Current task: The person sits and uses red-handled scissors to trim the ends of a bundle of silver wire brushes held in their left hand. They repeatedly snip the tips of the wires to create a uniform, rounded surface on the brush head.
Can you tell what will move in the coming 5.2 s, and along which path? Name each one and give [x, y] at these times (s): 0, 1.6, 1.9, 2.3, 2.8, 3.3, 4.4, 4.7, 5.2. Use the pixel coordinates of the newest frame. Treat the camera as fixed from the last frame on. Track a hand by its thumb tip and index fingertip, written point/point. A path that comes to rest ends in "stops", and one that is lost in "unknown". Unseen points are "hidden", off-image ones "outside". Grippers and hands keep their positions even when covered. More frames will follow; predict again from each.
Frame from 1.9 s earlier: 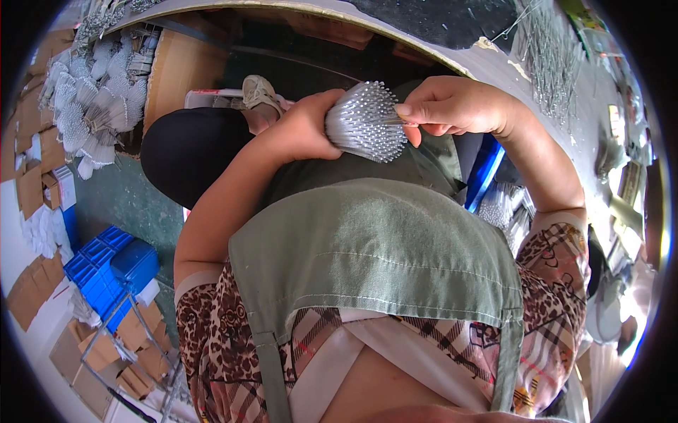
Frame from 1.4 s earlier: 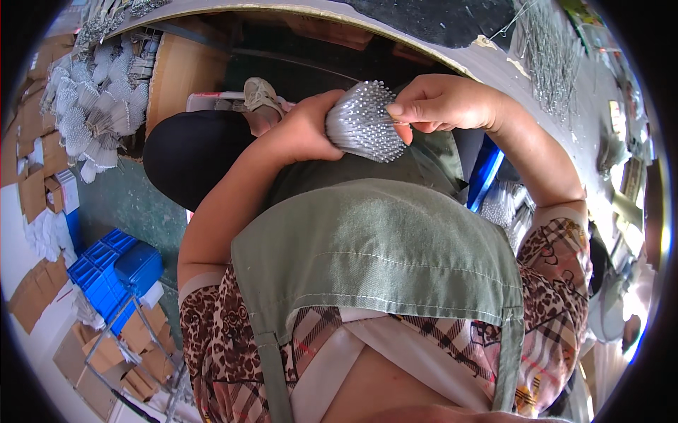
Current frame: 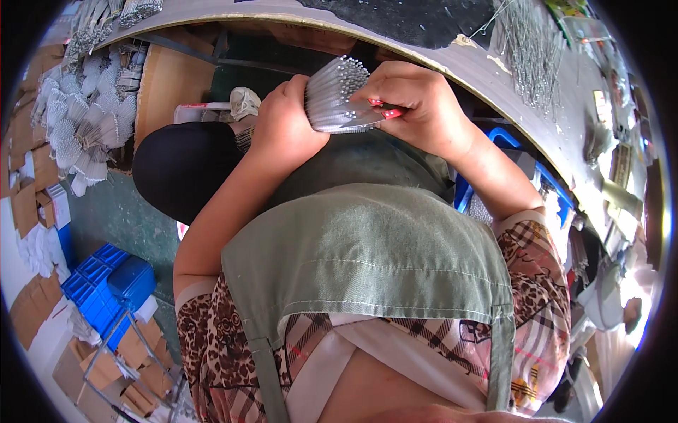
bundle of silver wire brushes: [334, 96] [346, 128] [344, 155] [347, 160] [348, 160] [342, 156] [338, 159] [326, 154] [327, 161]
red-handled scissors: [377, 114] hidden [384, 76] [397, 116] [387, 117] [384, 97] [383, 85] [387, 104] [383, 122]
left hand: [324, 116]/[312, 89] [339, 147]/[334, 100] [334, 186]/[348, 129] [336, 189]/[349, 139] [339, 190]/[351, 142] [336, 180]/[342, 99] [330, 187]/[341, 111] [321, 176]/[326, 104] [317, 170]/[340, 110]
right hand: [378, 113]/[359, 97] outside [411, 73]/[384, 110] [405, 109]/[406, 144] [395, 111]/[401, 144] [392, 85]/[392, 129] [401, 92]/[391, 103] [403, 116]/[394, 118] [396, 133]/[391, 133]

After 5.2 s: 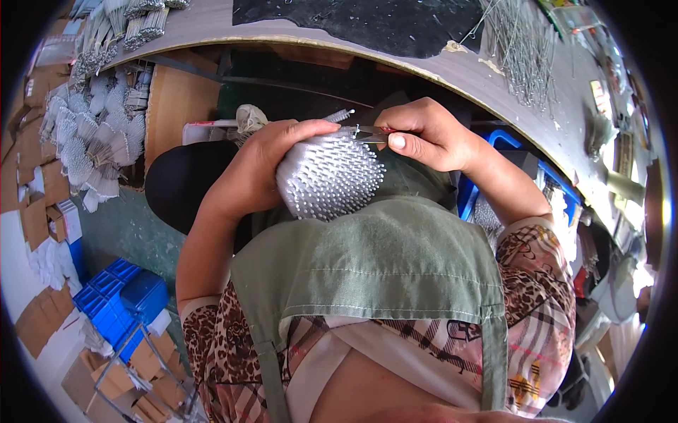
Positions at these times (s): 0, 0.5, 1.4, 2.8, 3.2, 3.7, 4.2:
bundle of silver wire brushes: [328, 174] [332, 179] [334, 177] [337, 179] [338, 175] [354, 167] [350, 167]
red-handled scissors: [379, 134] [411, 115] [391, 148] [430, 104] [401, 104] [373, 88] [373, 89]
left hand: [320, 183]/[338, 125] [321, 190]/[335, 135] [323, 193]/[331, 133] [322, 187]/[335, 138] [326, 183]/[337, 130] [350, 193]/[327, 111] [347, 200]/[334, 117]
right hand: [391, 144]/[388, 144] [448, 116]/[425, 159] [401, 135]/[403, 176] [437, 126]/[422, 132] [368, 134]/[360, 112] [338, 121]/[329, 115] [346, 115]/[341, 119]

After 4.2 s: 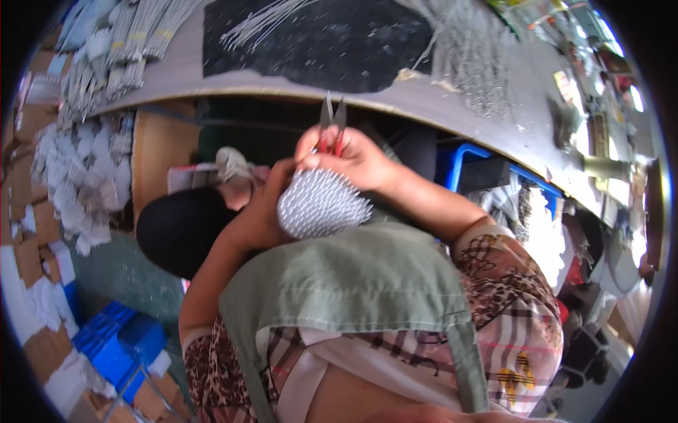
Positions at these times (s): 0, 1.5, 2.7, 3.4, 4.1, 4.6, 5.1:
bundle of silver wire brushes: [321, 204] [283, 173] [288, 197] [258, 155] [249, 150] [255, 145] [248, 142]
red-handled scissors: [332, 129] [357, 125] [366, 166] [350, 132] [315, 134] [315, 134] [300, 173]
left hand: [322, 234]/[301, 159] [288, 170]/[292, 144] [270, 184]/[269, 157] [271, 173]/[268, 145] [273, 175]/[265, 139] [275, 169]/[267, 146] [271, 167]/[266, 141]
right hand: [310, 157]/[306, 162] [371, 134]/[346, 139] [374, 165]/[374, 167] [366, 141]/[355, 152] [325, 142]/[306, 160] [325, 140]/[301, 155] [317, 174]/[311, 202]

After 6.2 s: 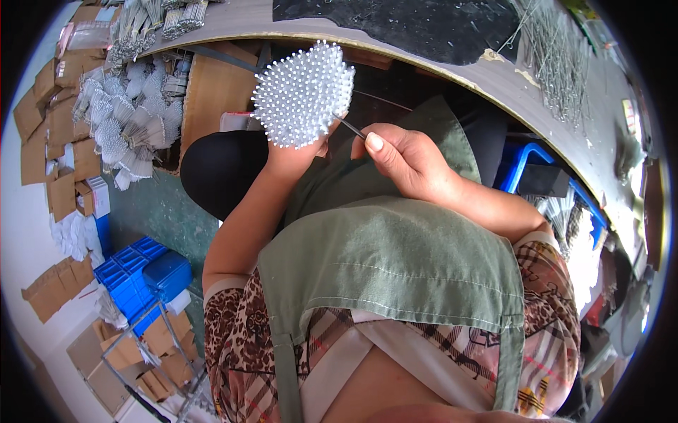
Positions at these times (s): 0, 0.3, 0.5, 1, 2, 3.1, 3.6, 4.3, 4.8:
bundle of silver wire brushes: [303, 95] [302, 96] [302, 96] [314, 91] [342, 69] [339, 105] [330, 106] [328, 88] [338, 95]
red-handled scissors: [357, 131] [356, 132] [356, 131] [387, 108] [393, 40] [376, 64] [371, 64] [371, 51] [420, 58]
left hand: [333, 120]/[332, 94] [339, 117]/[337, 95] [337, 118]/[335, 96] [335, 101]/[331, 73] [366, 123]/[323, 79] [350, 104]/[350, 72] [352, 106]/[353, 70] [356, 113]/[347, 85] [334, 99]/[315, 76]
right hand: [371, 140]/[359, 155] [369, 139]/[357, 157] [368, 141]/[358, 156] [396, 130]/[370, 129] [348, 118]/[354, 40] [358, 144]/[337, 64] [355, 143]/[334, 66] [353, 124]/[338, 59] [376, 85]/[377, 71]

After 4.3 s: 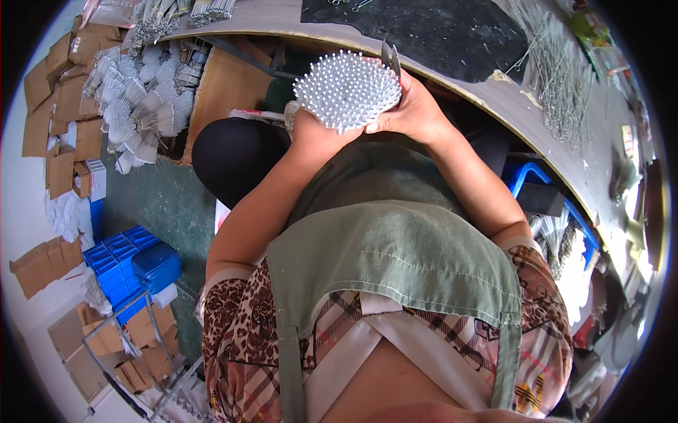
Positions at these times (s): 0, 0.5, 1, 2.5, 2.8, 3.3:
bundle of silver wire brushes: [346, 91] [354, 99] [356, 101] [373, 107] [347, 83] [326, 106]
red-handled scissors: [391, 61] [436, 71] [414, 100] hidden hidden [402, 36]
left hand: [369, 118]/[363, 91] [350, 103]/[334, 79] [350, 103]/[336, 78] [373, 110]/[381, 84] [366, 128]/[363, 88] [341, 134]/[349, 121]
right hand: [368, 127]/[359, 65] [394, 92]/[395, 80] [395, 104]/[396, 93] unknown

